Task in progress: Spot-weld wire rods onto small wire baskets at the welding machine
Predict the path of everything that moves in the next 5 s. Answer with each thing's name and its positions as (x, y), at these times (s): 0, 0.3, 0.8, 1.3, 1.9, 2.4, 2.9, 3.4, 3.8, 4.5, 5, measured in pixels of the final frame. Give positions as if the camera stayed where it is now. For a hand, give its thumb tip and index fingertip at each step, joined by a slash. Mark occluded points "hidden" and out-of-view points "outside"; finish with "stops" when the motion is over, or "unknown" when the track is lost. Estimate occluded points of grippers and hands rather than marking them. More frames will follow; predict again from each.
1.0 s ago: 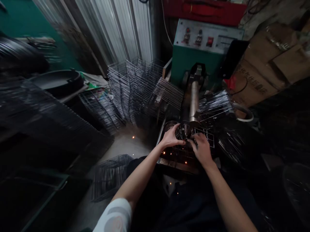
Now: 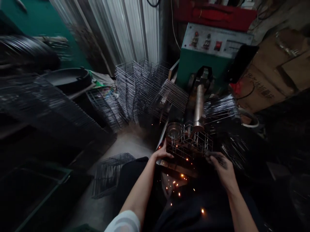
small wire basket: (191, 143) (192, 144) (177, 157) (204, 162) (204, 157) (204, 155) (200, 147) (197, 149) (195, 143) (190, 141) (191, 143)
bunch of short wire rods: (213, 155) (223, 164) (210, 184) (193, 166) hidden hidden hidden hidden hidden hidden (215, 154)
left hand: (175, 155)/(168, 135) (177, 153)/(174, 137) (159, 166)/(158, 139) (188, 169)/(186, 141) (190, 163)/(187, 138) (190, 159)/(187, 135) (189, 150)/(186, 129) (188, 149)/(185, 128) (189, 145)/(187, 125) (178, 150)/(171, 125) (177, 154)/(172, 138)
right hand: (211, 156)/(209, 154) (218, 166)/(220, 167) (216, 185)/(203, 178) (196, 170)/(187, 161) (196, 164)/(188, 157) (195, 158)/(187, 152) (193, 147)/(190, 146) (193, 146)/(192, 148) (196, 142)/(194, 142) (201, 143)/(198, 142) (211, 155)/(214, 154)

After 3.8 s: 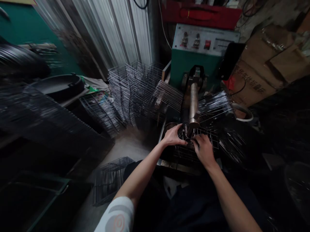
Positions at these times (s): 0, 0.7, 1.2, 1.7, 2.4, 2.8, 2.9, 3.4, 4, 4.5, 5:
small wire basket: (193, 142) (187, 139) (188, 142) (181, 167) (203, 161) (204, 155) (204, 154) (201, 152) (198, 149) (192, 147) (189, 141)
bunch of short wire rods: hidden hidden (212, 151) (191, 164) hidden hidden hidden hidden hidden hidden hidden
left hand: (186, 144)/(183, 124) (177, 150)/(168, 126) (176, 154)/(170, 138) (177, 171)/(175, 143) (188, 170)/(185, 144) (189, 164)/(186, 139) (189, 164)/(185, 139) (188, 160)/(184, 136) (187, 154)/(183, 133) (186, 148)/(181, 128) (186, 141)/(181, 124)
right hand: (193, 140)/(191, 141) (197, 141)/(195, 140) (207, 151)/(211, 151) (191, 169)/(189, 174) (196, 170)/(187, 161) (195, 164)/(187, 158) (194, 163)/(187, 158) (193, 159)/(185, 155) (192, 153)/(186, 149) (191, 145)/(191, 143) (191, 138)/(193, 139)

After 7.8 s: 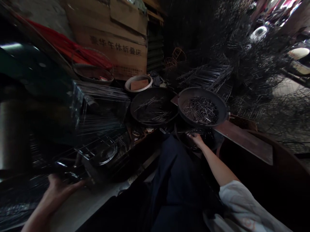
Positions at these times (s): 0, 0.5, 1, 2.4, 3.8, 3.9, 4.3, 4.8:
small wire basket: hidden hidden (106, 170) (89, 188) (72, 175) (72, 175) (73, 173) (88, 202)
bunch of short wire rods: hidden hidden hidden hidden hidden hidden (86, 173) (88, 197)

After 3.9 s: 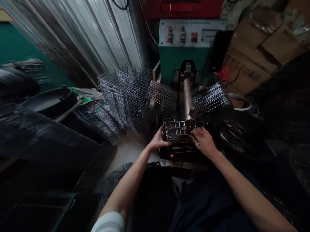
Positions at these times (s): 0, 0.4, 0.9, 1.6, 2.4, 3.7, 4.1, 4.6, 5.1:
small wire basket: (182, 135) (184, 135) (189, 162) (191, 152) (188, 141) (187, 157) (185, 160) (191, 149) (190, 146)
bunch of short wire rods: hidden (204, 145) (215, 166) hidden hidden (223, 166) hidden hidden hidden
left hand: (172, 143)/(166, 125) (172, 150)/(167, 130) (174, 169)/(175, 143) (183, 159)/(178, 139) (183, 145)/(176, 127) (169, 165)/(166, 140) (182, 166)/(180, 133) (187, 157)/(181, 127) (187, 152)/(180, 123)
right hand: (190, 134)/(190, 135) (200, 146)/(198, 145) (208, 167)/(204, 167) (196, 160)/(186, 154) (191, 143)/(190, 143) (213, 164)/(208, 161) (189, 165)/(185, 163) (196, 156)/(189, 151) (196, 151)/(188, 147)

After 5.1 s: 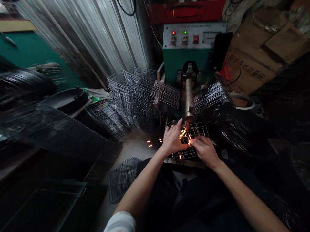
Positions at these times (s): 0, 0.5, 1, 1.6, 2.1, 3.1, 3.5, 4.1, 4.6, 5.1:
small wire basket: (190, 140) (188, 136) (185, 131) (175, 135) (182, 131) (189, 148) (190, 146) (192, 142) (189, 138) (186, 132)
left hand: (187, 146)/(182, 119) (185, 138)/(180, 112) (183, 132)/(178, 107) (179, 131)/(173, 109) (172, 145)/(165, 127) (184, 155)/(182, 126) (184, 154)/(182, 123) (186, 149)/(182, 119) (186, 142)/(180, 114) (184, 133)/(179, 107)
right hand: (196, 146)/(188, 142) (191, 135)/(192, 135) (191, 128)/(192, 130) unknown

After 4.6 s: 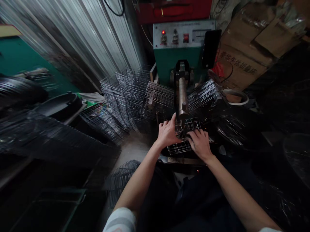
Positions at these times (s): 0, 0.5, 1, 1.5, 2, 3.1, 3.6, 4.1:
small wire basket: (184, 137) (181, 131) (180, 130) (182, 125) (185, 130) (118, 188) (123, 186) hidden
left hand: (182, 141)/(175, 114) (180, 132)/(174, 107) (168, 117)/(169, 117) (168, 120)/(168, 118) (182, 131)/(182, 136) (124, 174)/(120, 175) (128, 149)/(122, 148) (144, 102)/(143, 104)
right hand: (188, 138)/(187, 135) (188, 129)/(188, 130) (189, 113)/(187, 113) (193, 109)/(193, 109) (197, 111)/(198, 110) unknown

